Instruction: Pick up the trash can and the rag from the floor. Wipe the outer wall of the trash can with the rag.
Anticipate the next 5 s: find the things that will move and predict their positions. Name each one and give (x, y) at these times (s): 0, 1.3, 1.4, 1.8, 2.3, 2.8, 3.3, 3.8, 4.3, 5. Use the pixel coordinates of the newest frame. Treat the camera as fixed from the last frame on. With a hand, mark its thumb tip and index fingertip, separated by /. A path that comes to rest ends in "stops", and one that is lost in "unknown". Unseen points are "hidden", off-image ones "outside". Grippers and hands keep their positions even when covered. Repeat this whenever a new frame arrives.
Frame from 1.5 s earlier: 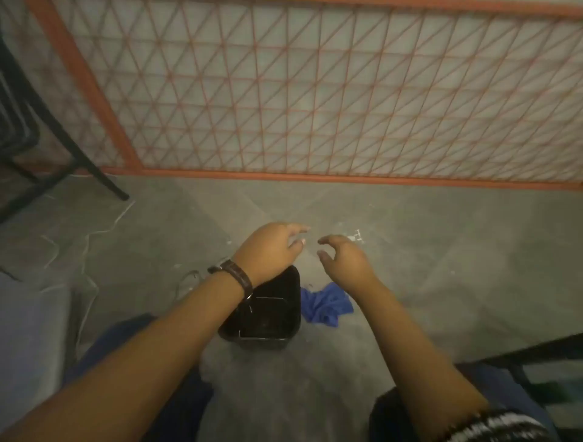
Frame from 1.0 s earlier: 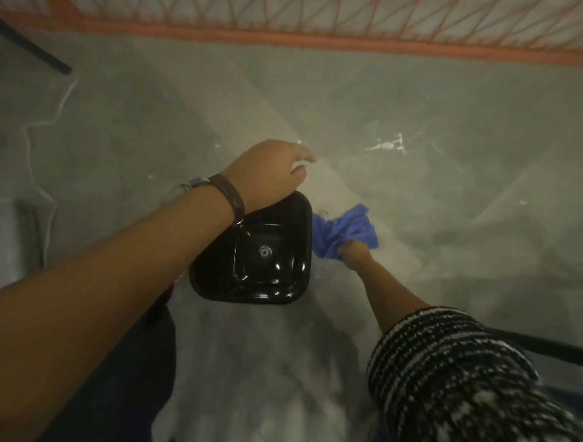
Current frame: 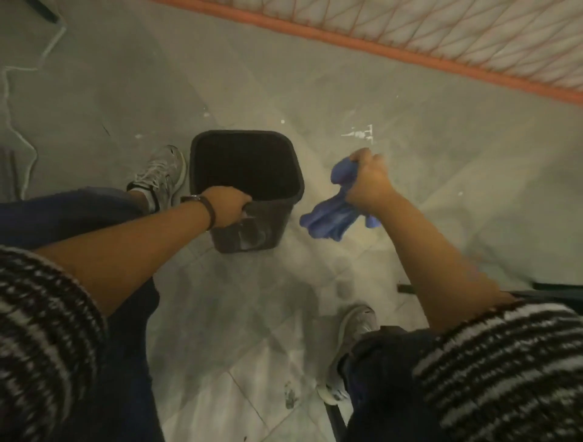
black plastic trash can: (248, 187) (218, 67) (218, 66) (213, 56) (238, 55) (250, 59) (258, 77) (263, 97) (257, 69) (265, 51)
blue rag: (337, 206) (415, 154) (406, 126) (398, 108) (417, 112) (437, 93) (443, 101) (386, 112) (377, 118) (362, 113)
left hand: (248, 212)/(248, 210) (213, 55)/(213, 33) (209, 46)/(212, 25) (203, 32)/(206, 6) (201, 13)/outside (209, 25)/(213, 2) (207, 21)/(212, 16) (210, 9)/(210, 42) outside outside
right hand: (347, 189)/(356, 160) (391, 155)/(395, 135) (399, 136)/(415, 96) (393, 118)/(398, 111) (464, 74)/(430, 79) (432, 71)/(423, 74) (429, 90)/(452, 82) (364, 103)/(381, 69) (360, 129)/(367, 110) (349, 123)/(349, 103)

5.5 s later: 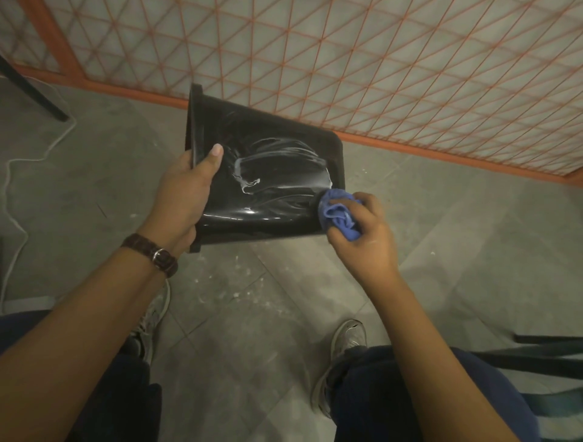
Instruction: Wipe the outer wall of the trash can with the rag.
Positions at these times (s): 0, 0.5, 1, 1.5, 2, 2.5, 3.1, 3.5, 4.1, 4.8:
black plastic trash can: (264, 173) (262, 179) (272, 177) (269, 177) (268, 175) (271, 179) (273, 181) (275, 184) (271, 187) (275, 189)
blue rag: (339, 213) (328, 225) (340, 218) (324, 224) (336, 226) (330, 225) (327, 225) (328, 223) (307, 232) (306, 231)
left hand: (222, 143)/(230, 148) (230, 151)/(237, 157) (234, 150)/(242, 153) (233, 150)/(240, 153) (234, 151)/(241, 151) (236, 154)/(244, 155) (237, 154)/(243, 154) (244, 157)/(249, 159) (243, 159)/(246, 161) (250, 163)/(256, 162)
right hand: (329, 226)/(329, 206) (320, 231)/(318, 212) (335, 219)/(328, 203) (322, 229)/(312, 209) (336, 219)/(325, 211) (328, 215)/(322, 203) (319, 230)/(315, 213) (324, 223)/(319, 208) (302, 235)/(296, 209) (307, 227)/(300, 204)

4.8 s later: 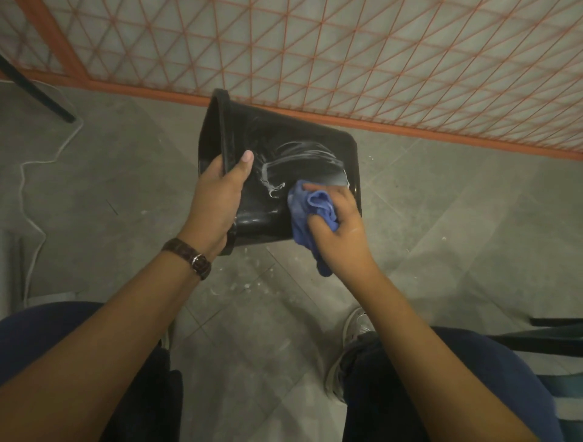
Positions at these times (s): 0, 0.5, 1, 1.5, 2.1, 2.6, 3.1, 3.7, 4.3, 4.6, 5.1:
black plastic trash can: (278, 175) (278, 179) (271, 175) (281, 186) (276, 189) (269, 185) (270, 181) (281, 170) (269, 175) (271, 175) (284, 187)
blue rag: (311, 216) (289, 218) (286, 220) (287, 224) (305, 218) (301, 219) (286, 227) (379, 205) (350, 207) (346, 215) (347, 210)
left hand: (250, 150)/(257, 149) (249, 153)/(255, 152) (243, 148)/(250, 150) (249, 155)/(257, 159) (246, 157)/(252, 157) (240, 154)/(246, 154) (229, 151)/(234, 152) (237, 148)/(243, 149) (241, 143)/(247, 149) (237, 146)/(243, 150) (248, 155)/(255, 159)
right hand: (311, 212)/(304, 189) (284, 224)/(279, 195) (282, 228)/(272, 203) (281, 232)/(270, 220) (302, 221)/(296, 204) (294, 225)/(286, 208) (276, 239)/(268, 214) (377, 203)/(375, 190) (349, 202)/(344, 192) (343, 206)/(338, 205) (348, 201)/(342, 202)

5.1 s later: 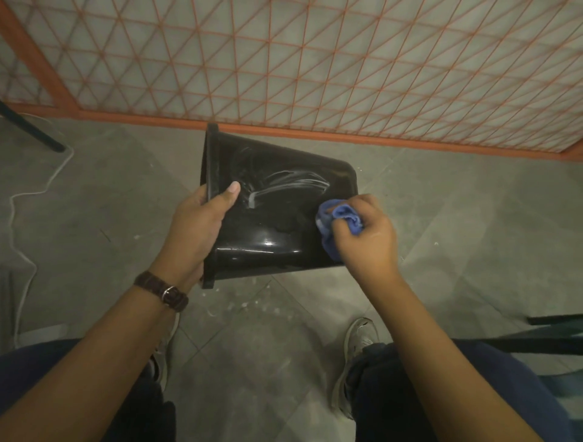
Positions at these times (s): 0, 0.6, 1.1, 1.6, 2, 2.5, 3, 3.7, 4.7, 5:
black plastic trash can: (275, 208) (266, 205) (263, 208) (270, 209) (274, 209) (277, 216) (267, 213) (272, 218) (281, 220) (281, 218)
blue rag: (337, 226) (321, 226) (312, 229) (294, 235) (289, 234) (294, 242) (278, 243) (314, 243) (351, 216) (353, 226)
left hand: (238, 180)/(245, 183) (242, 181)/(250, 182) (244, 186)/(251, 184) (249, 189)/(256, 188) (247, 187)/(255, 186) (238, 181)/(254, 193) (232, 179)/(245, 193) (243, 190)/(248, 200) (265, 200)/(266, 208) (253, 195)/(260, 202)
right hand: (337, 218)/(331, 219) (318, 209)/(309, 202) (302, 220)/(297, 207) (290, 227)/(280, 209) (286, 223)/(278, 208) (286, 238)/(277, 232) (268, 250)/(260, 235) (304, 246)/(301, 239) (337, 210)/(341, 194) (353, 212)/(347, 200)

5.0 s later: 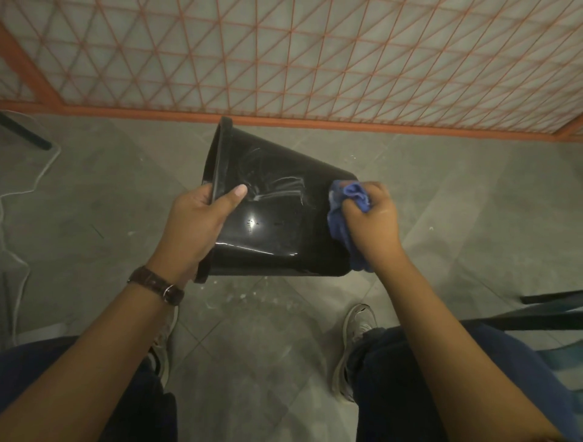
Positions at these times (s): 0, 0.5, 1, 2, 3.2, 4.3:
black plastic trash can: (273, 206) (271, 210) (268, 205) (277, 215) (272, 207) (282, 229)
blue rag: (347, 212) (332, 212) (332, 206) (334, 202) (315, 208) (323, 218)
left hand: (244, 184)/(251, 191) (250, 186)/(254, 186) (246, 183)/(248, 192) (253, 192)/(259, 197) (258, 195)/(263, 194) (265, 191)/(260, 216)
right hand: (347, 198)/(340, 186) (330, 198)/(322, 186) (329, 196)/(323, 176) (338, 189)/(334, 175) (311, 194)/(316, 183) (315, 216)/(315, 204)

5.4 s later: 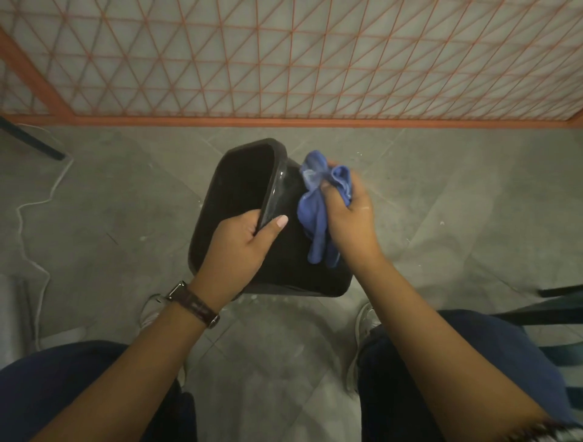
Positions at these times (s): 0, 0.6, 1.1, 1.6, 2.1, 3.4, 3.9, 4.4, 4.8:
black plastic trash can: (271, 223) (267, 234) (291, 231) (289, 226) (252, 239) (273, 284) (298, 241) (278, 237) (292, 245)
blue rag: (321, 200) (284, 210) (286, 255) (360, 228) (303, 195) (284, 212) (274, 261) (343, 230) (349, 215)
left hand: (285, 214)/(266, 243) (279, 215)/(271, 229) (253, 196)/(242, 229) (254, 191)/(243, 221) (276, 218)/(250, 242) (254, 193)/(290, 221) (240, 191)/(253, 210) (292, 211)/(304, 205) (321, 265)/(306, 260)
right hand: (327, 183)/(322, 170) (281, 213)/(271, 184) (293, 265)/(267, 247) (366, 217)/(364, 205) (313, 178)/(308, 165) (267, 232)/(278, 201) (270, 276)/(263, 244) (326, 234)/(339, 219) (335, 206)/(340, 199)

